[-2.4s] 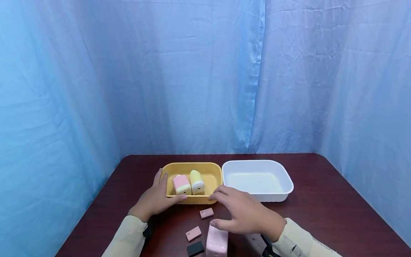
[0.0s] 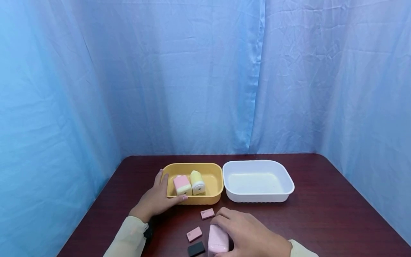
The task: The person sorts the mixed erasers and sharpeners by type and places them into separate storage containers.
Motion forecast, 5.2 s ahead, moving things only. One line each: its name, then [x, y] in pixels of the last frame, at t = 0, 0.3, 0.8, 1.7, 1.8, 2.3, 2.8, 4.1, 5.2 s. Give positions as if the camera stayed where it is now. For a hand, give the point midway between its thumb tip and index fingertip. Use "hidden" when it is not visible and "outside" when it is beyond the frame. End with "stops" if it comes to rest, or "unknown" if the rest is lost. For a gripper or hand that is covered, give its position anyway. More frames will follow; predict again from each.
pink box-shaped pencil sharpener: [218, 241] [219, 238] [219, 229] [220, 211] [220, 209] [221, 200] [220, 190] [217, 175] [214, 174]
right hand: [214, 240] [215, 235] [218, 225] [219, 207] [219, 206] [220, 196] [219, 187] [215, 172] [212, 172]

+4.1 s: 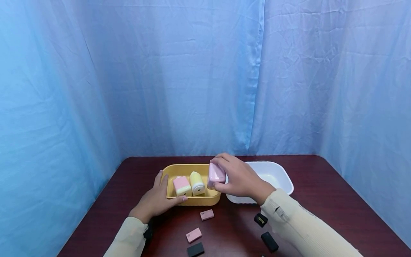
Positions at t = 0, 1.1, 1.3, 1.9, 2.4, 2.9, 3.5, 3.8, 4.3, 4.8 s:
right hand: [215, 173] [212, 173] [211, 173] [210, 176] [209, 177] stops

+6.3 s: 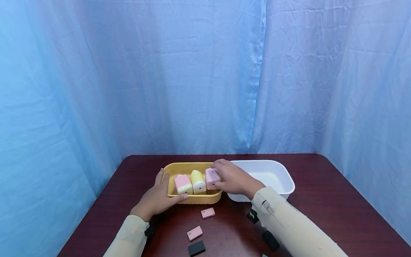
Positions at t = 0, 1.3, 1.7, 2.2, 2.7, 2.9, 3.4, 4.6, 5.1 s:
left hand: [182, 182] [183, 180] [193, 178] [210, 197] [210, 212] [210, 212] [209, 215] [209, 213] [205, 218]
right hand: [215, 174] [273, 171] [277, 173] [276, 175] [275, 177] [276, 177] [277, 176] [275, 179] [274, 179]

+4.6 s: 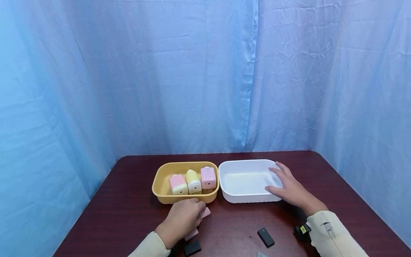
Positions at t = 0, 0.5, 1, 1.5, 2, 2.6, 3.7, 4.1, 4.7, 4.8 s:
pink rectangular eraser: [205, 213] [204, 213] [205, 213] [211, 205] [212, 197] [221, 187] [234, 177] [233, 178] [235, 180] [235, 180]
left hand: [205, 213] [201, 217] [202, 216] [208, 208] [211, 197] [220, 188] [232, 177] [233, 177] [235, 179] [235, 179]

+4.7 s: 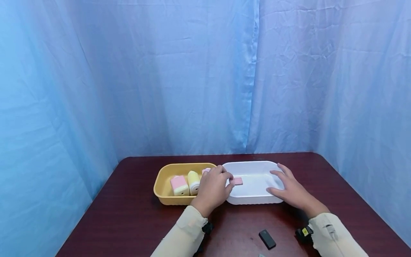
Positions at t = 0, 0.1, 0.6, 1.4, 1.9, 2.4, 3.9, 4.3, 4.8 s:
left hand: [236, 180] [236, 180] [237, 184] [236, 184] [236, 184] [235, 184] [245, 190] [252, 198] [260, 209]

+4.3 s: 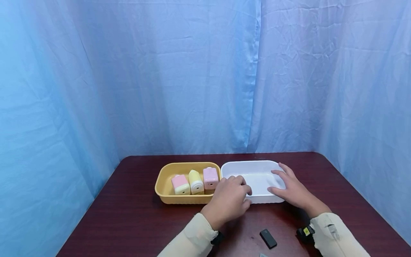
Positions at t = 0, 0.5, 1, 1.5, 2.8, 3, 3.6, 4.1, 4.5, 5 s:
black rectangular eraser: [268, 238] [268, 238] [268, 238] [268, 238] [269, 239] [269, 239] [268, 236] [267, 228] [265, 222] [263, 213]
left hand: [253, 197] [261, 209] [265, 217] [266, 228] [269, 233] [269, 234] [267, 232] [267, 224] [264, 220] [262, 211]

